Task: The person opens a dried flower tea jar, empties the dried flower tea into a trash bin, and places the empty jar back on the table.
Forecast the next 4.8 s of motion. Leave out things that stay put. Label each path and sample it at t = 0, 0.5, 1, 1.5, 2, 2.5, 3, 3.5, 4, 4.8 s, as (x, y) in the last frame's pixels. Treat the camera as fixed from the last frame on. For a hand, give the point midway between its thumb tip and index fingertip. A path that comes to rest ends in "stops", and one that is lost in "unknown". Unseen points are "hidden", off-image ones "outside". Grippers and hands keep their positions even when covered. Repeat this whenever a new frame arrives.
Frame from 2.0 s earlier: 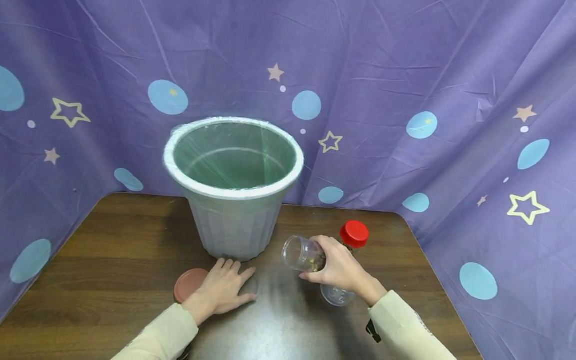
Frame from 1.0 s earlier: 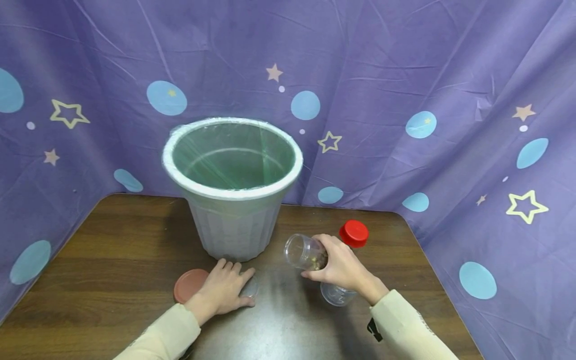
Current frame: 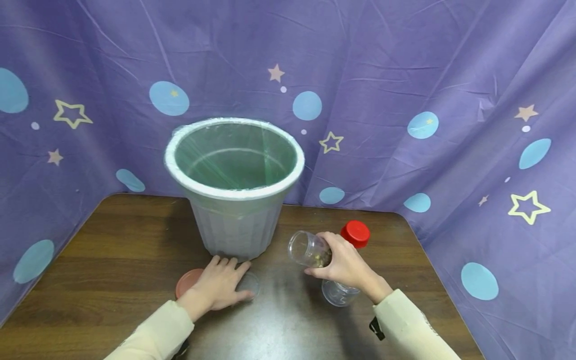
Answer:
tall clear plastic tea jar: (311, 250) (319, 241) (327, 231) (331, 227) (337, 219) (341, 212) (343, 203) (348, 186) (344, 173) (333, 145)
left hand: (245, 278) (237, 269) (220, 256) (203, 242) (185, 213) (173, 197) (147, 162) (158, 137) (169, 143) (167, 150)
right hand: (304, 256) (312, 246) (319, 238) (323, 233) (328, 226) (332, 219) (335, 210) (340, 194) (337, 182) (328, 158)

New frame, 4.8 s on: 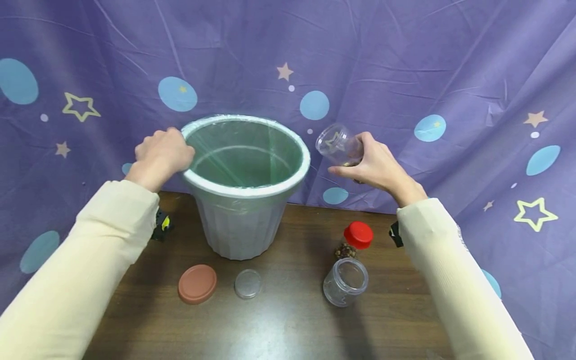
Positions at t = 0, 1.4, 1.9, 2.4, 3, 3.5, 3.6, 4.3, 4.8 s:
tall clear plastic tea jar: (340, 146) (317, 148) (316, 148) (314, 148) stops
right hand: (335, 158) (313, 150) (314, 149) (311, 148) (305, 146) (305, 145) (305, 144) (304, 146) (309, 147)

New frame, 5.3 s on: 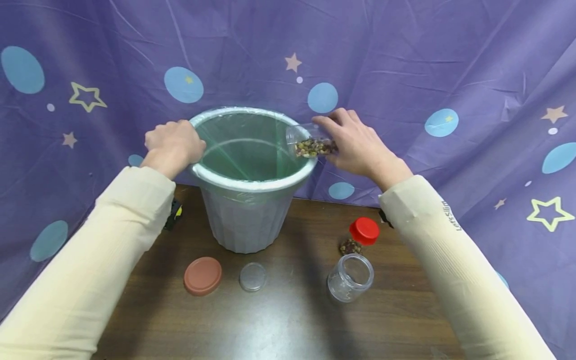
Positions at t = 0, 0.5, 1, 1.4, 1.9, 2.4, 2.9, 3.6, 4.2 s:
right hand: (314, 138) (313, 137) (312, 139) (316, 138) (319, 137) (316, 139) (323, 131) (330, 114) (313, 114)

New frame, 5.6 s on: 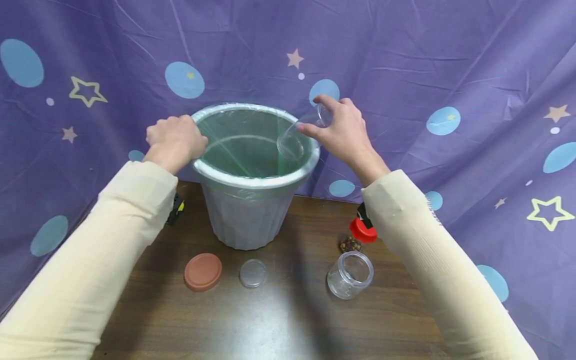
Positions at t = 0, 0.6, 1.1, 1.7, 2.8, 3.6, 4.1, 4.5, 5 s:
tall clear plastic tea jar: (306, 132) (304, 135) (307, 135) (315, 131) (357, 138) (359, 164) (350, 183) (345, 191) (338, 201)
right hand: (299, 113) (307, 129) (306, 134) (314, 132) (352, 138) (354, 153) (341, 175) (338, 179) (335, 189)

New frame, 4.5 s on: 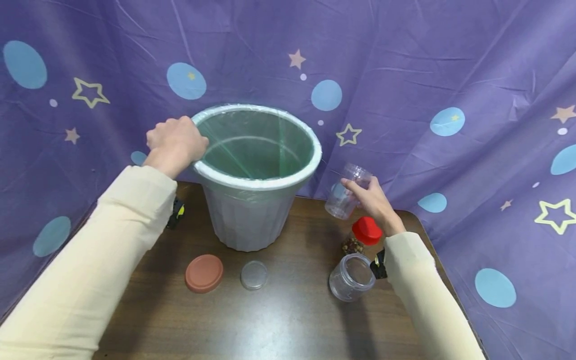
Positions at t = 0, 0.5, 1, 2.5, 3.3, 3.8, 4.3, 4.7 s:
tall clear plastic tea jar: (347, 192) (340, 202) (334, 212) (319, 231) stops
right hand: (341, 180) (337, 191) (331, 200) (313, 227) (313, 231) (318, 233) stops

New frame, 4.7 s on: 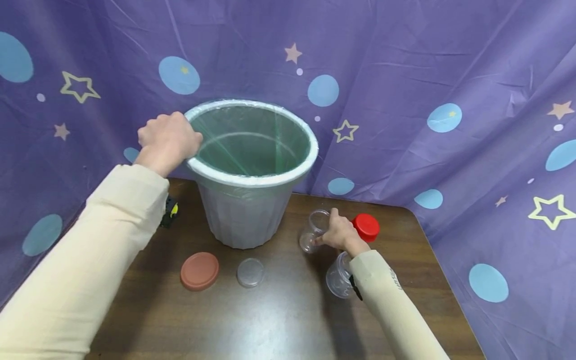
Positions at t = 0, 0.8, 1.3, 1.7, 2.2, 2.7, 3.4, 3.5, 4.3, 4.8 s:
left hand: (181, 133) (180, 134) (179, 134) (177, 132) (180, 130) (184, 128) (172, 136) (170, 138) (166, 187) (196, 223)
right hand: (315, 229) (313, 224) (314, 218) (316, 215) (319, 210) (324, 204) (327, 201) (327, 202) (333, 204) (336, 206)

